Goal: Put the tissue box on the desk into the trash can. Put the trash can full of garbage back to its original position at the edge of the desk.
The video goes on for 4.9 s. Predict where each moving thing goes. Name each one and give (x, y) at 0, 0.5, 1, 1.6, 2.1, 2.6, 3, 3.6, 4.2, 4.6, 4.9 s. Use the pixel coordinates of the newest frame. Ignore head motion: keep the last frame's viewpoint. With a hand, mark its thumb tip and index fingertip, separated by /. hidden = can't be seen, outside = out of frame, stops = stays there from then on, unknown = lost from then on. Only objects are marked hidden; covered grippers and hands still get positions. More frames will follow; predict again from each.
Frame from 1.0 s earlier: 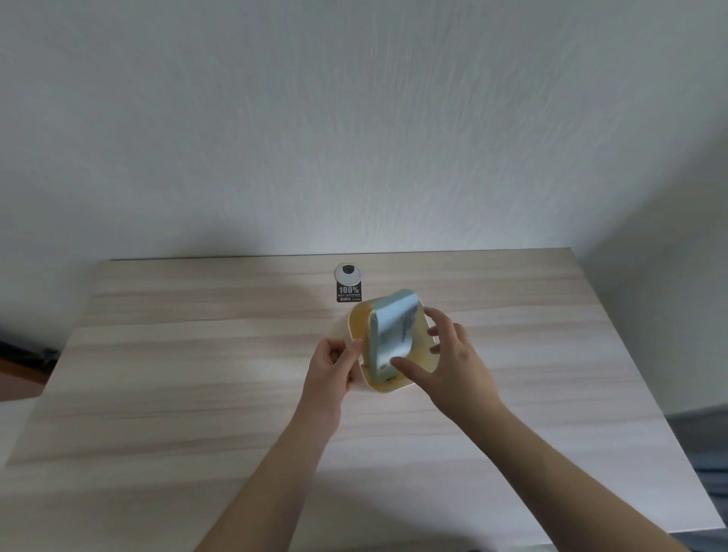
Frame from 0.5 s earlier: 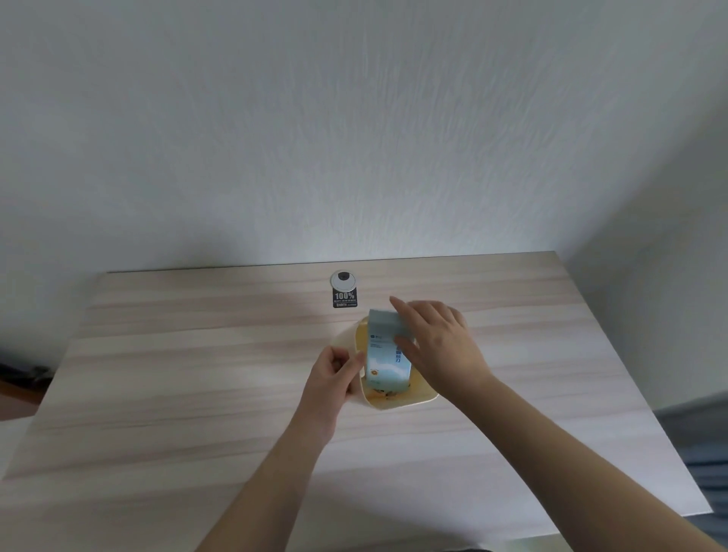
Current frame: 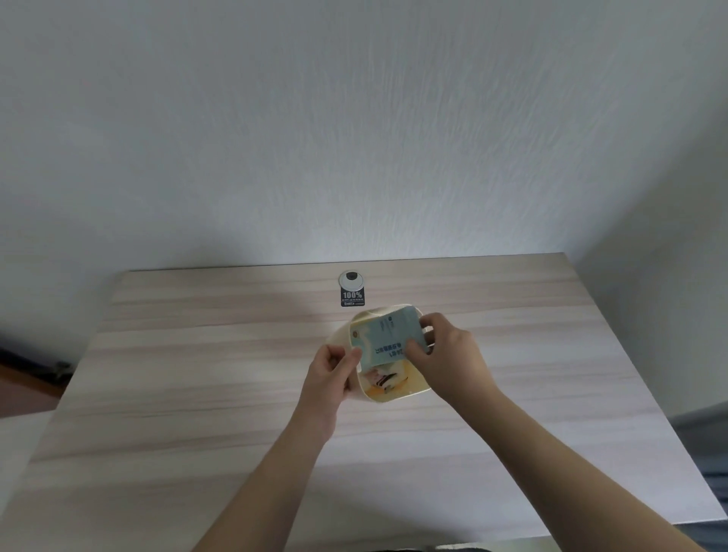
light blue tissue box: (388, 338) (403, 354) (470, 378) (472, 383) (381, 412) (196, 542) outside hidden hidden hidden hidden
cream plastic trash can: (390, 359) (419, 364) (493, 395) (495, 406) (413, 448) outside outside hidden hidden hidden hidden
left hand: (359, 351)/(352, 355) (381, 356)/(376, 374) (436, 371)/(444, 392) (460, 436)/(444, 392) (415, 525)/(346, 447) outside outside unknown
right hand: (410, 336)/(415, 324) (484, 342)/(478, 334) (527, 451)/(517, 344) (536, 459)/(518, 347) (475, 506)/(421, 372) (310, 548)/(271, 485) outside unknown

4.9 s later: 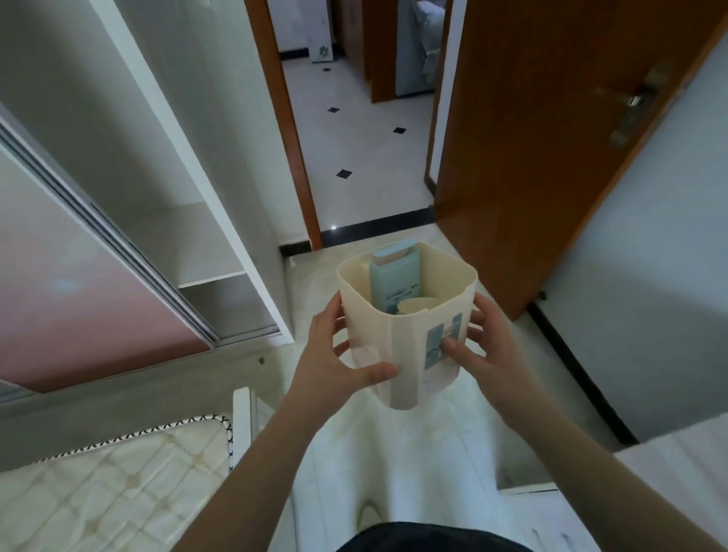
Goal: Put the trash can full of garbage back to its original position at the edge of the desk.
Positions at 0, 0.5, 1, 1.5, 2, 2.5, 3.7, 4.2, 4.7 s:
light blue tissue box: (395, 275) (514, 196) (675, 152) (713, 100) outside outside outside outside outside
cream plastic trash can: (406, 324) (507, 247) (644, 201) (679, 146) outside outside outside outside outside
left hand: (402, 368)/(354, 292) (491, 280)/(465, 221) (612, 230)/(596, 184) (639, 178)/(654, 138) outside outside outside outside outside
right hand: (440, 340)/(457, 295) (526, 272)/(549, 246) (654, 234)/(681, 219) (682, 182)/(725, 173) outside outside outside outside outside

